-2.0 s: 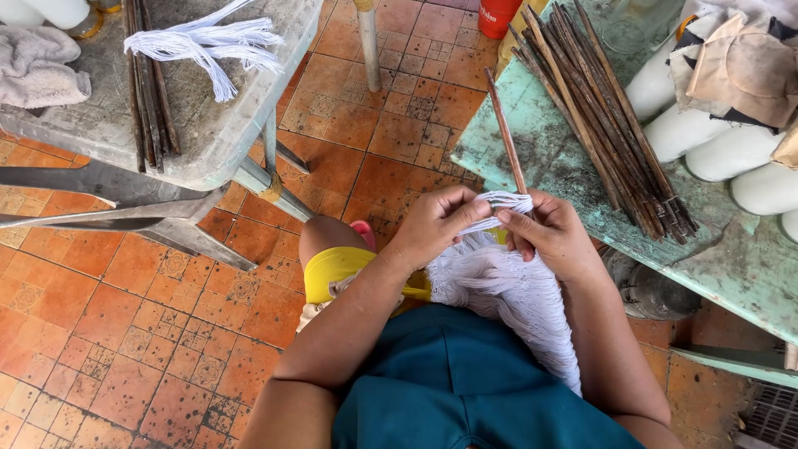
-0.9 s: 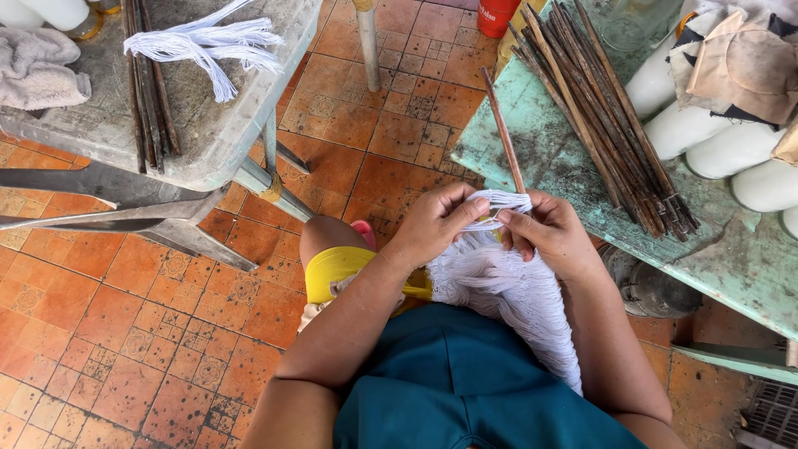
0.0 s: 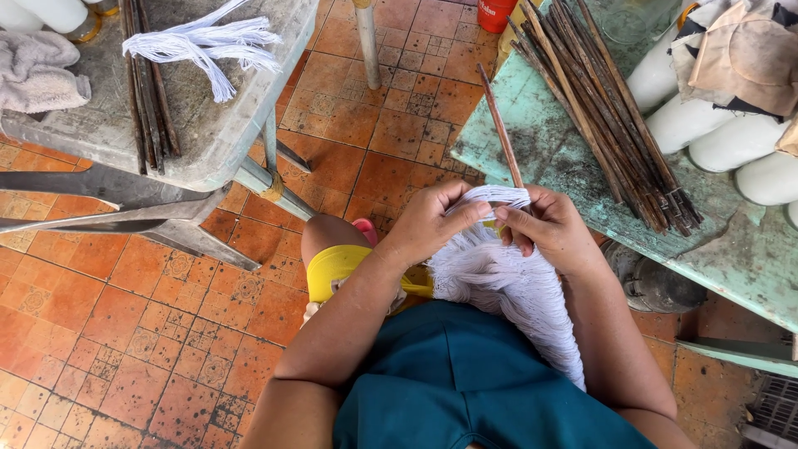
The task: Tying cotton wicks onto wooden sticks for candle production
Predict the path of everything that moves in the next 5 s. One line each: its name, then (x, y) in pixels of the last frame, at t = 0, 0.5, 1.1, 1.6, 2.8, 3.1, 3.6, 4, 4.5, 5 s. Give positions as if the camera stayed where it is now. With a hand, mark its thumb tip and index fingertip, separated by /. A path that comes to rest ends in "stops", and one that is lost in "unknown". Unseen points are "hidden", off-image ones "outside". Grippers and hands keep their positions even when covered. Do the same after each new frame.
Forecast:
reddish pointed wooden stick: (510, 153) (509, 153) (512, 153) (514, 154) (485, 163) (474, 166) (481, 160) (481, 160) (489, 160) (482, 162)
small bunch of white wicks: (496, 197) (497, 195) (499, 195) (500, 196) (473, 180) (468, 201) (473, 208) (476, 208) (486, 200) (466, 169)
left hand: (486, 206)/(482, 209) (486, 197)/(484, 206) (488, 199)/(480, 218) (491, 199)/(481, 216) (470, 183)/(473, 196) (474, 243)/(476, 232) (479, 243)/(483, 234) (484, 254)/(485, 240) (488, 224)/(485, 232) (461, 172)/(466, 188)
right hand: (498, 218)/(494, 208) (500, 219)/(496, 210) (502, 218)/(502, 212) (501, 220)/(501, 209) (494, 227)/(490, 225) (493, 278)/(497, 239) (506, 261)/(500, 233) (493, 254)/(496, 229) (495, 250)/(501, 223) (512, 249)/(499, 235)

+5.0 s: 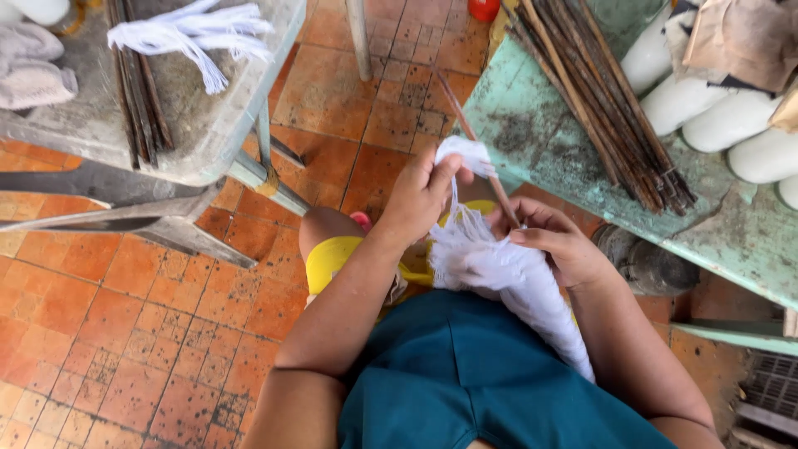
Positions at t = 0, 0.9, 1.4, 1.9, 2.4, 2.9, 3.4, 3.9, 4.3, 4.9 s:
reddish pointed wooden stick: (478, 147) (476, 127) (508, 101) (510, 99) (492, 110) (487, 124) (472, 135) (452, 143) (482, 125) (509, 97)
large bundle of white cotton wicks: (516, 277) (526, 258) (538, 233) (535, 227) (514, 258) (511, 265) (508, 267) (485, 263) (480, 241) (494, 230)
light tan wooden stick: (570, 79) (570, 79) (576, 73) outside (234, 89) (255, 87) (297, 84) (320, 26) outside (111, 55)
small bunch of white wicks: (461, 155) (471, 148) (501, 131) (494, 131) (480, 145) (476, 158) (465, 163) (388, 81) outside (184, 46)
left hand: (456, 158)/(462, 175) (428, 111)/(425, 108) (600, 97)/(573, 128) (423, 28)/(435, 7) (124, 34)/(122, 99) (153, 17)/(137, 83) (223, 4)/(220, 59) (299, 108)/(304, 92) (194, 37)/outside (76, 64)/(63, 33)
right hand: (510, 233)/(496, 220) (499, 165)/(488, 150) (535, 142)/(508, 93) (539, 136)/(494, 96) (516, 145)/(461, 131) (509, 146)/(451, 148) (530, 123)/(441, 145) (519, 115)/(438, 116) (492, 152)/(470, 157) (521, 126)/(501, 138)

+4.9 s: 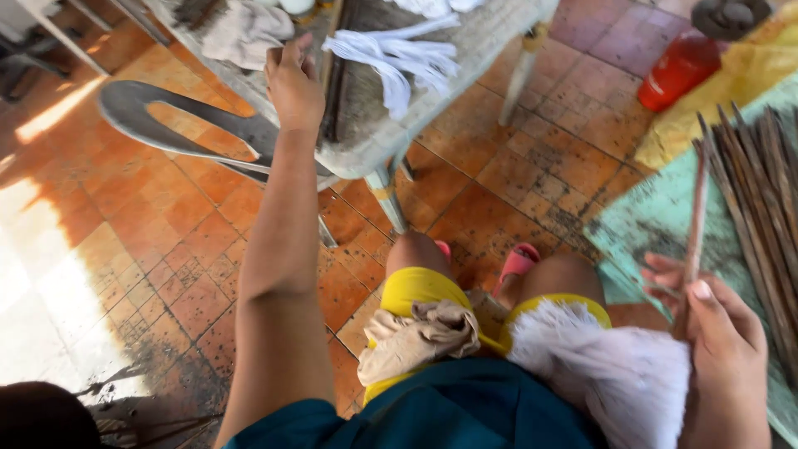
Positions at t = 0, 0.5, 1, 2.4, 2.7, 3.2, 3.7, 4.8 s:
reddish pointed wooden stick: (693, 249) (674, 265) (674, 264) (654, 258) (651, 255) (635, 256) (635, 252) (643, 251)
large bundle of white cotton wicks: (611, 372) (625, 413) (634, 418) (629, 425) (624, 415) (618, 410) (611, 408) (600, 400)
small bunch of white wicks: hidden hidden hidden (631, 315) (630, 313) (621, 284) (605, 297) (621, 282)
left hand: (305, 64)/(309, 40) (645, 378)/(653, 360) (652, 366)/(661, 362) (631, 312)/(647, 315) (629, 313)/(638, 317) (619, 286)/(621, 301) (582, 315)/(582, 338) (574, 296)/(577, 301)
right hand: (696, 286)/(662, 284) (673, 320)/(641, 300) (707, 363)/(644, 290) (628, 381)/(633, 293) (623, 376)/(632, 292) (600, 353)/(609, 290) (617, 304)/(621, 301) (598, 312)/(609, 290)

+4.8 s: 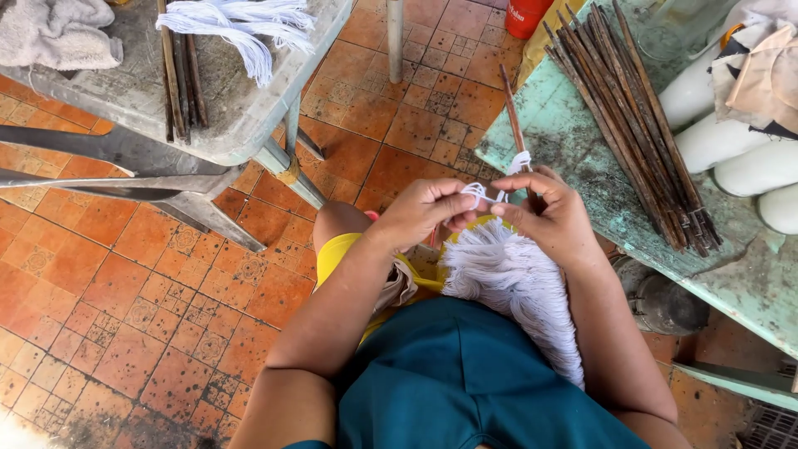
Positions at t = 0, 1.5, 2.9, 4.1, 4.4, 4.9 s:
small bunch of white wicks: (509, 175) (520, 173) (522, 163) (522, 174) (516, 178) (517, 182)
left hand: (474, 201)/(479, 205) (505, 199)/(504, 196) (522, 154)/(526, 182) (505, 184)/(502, 185) (493, 177)/(497, 184) (494, 175)/(498, 185)
right hand: (499, 209)/(502, 186) (515, 205)/(515, 210) (534, 175)/(538, 126) (519, 174)/(521, 190) (517, 181)/(525, 197) (515, 191)/(525, 197)

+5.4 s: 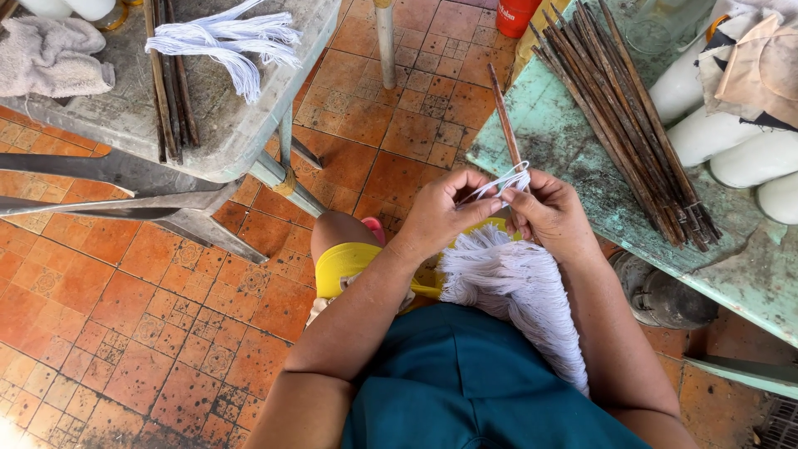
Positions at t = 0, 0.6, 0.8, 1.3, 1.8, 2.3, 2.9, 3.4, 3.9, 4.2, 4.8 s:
left hand: (497, 203)/(491, 192) (481, 186)/(481, 192) (497, 196)/(493, 197) (483, 179)/(485, 192) (484, 183)/(482, 194) (491, 194)/(484, 201) (488, 194)/(483, 203) (488, 201)/(480, 209) (494, 198)/(486, 207) (487, 196)/(483, 206) (494, 200)/(493, 217)

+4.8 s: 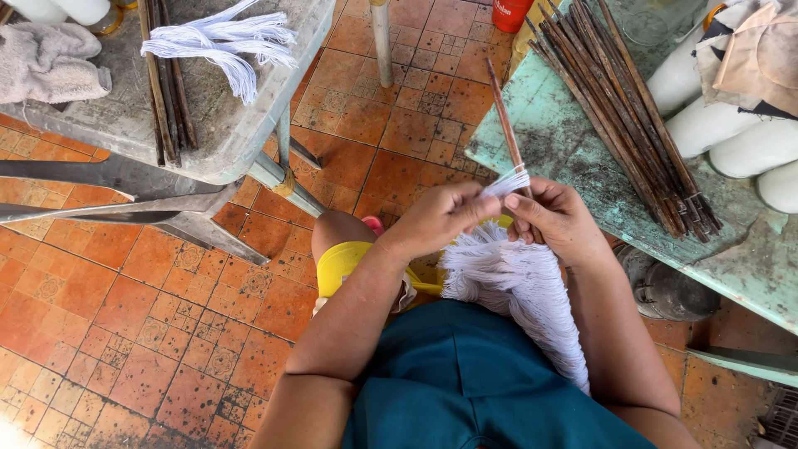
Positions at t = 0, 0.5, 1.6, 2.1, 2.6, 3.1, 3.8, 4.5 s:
reddish pointed wooden stick: (511, 143) (470, 175) (478, 166) (478, 163) (479, 164) (478, 165) (481, 162) (475, 167)
small bunch of white wicks: (504, 186) (458, 206) (467, 203) (474, 202) (463, 183) (470, 191) (480, 204) (470, 194)
left hand: (493, 196)/(492, 213) (467, 182)/(489, 174) (476, 248)/(479, 243) (488, 243)/(491, 240) (473, 206)/(479, 219) (486, 222)/(487, 216) (487, 246)/(489, 245) (487, 203)/(478, 214)
right hand: (508, 200)/(512, 213) (487, 228)/(488, 233) (492, 259)/(492, 243) (493, 251)/(498, 246) (497, 252)/(501, 247) (491, 250)/(501, 251) stops

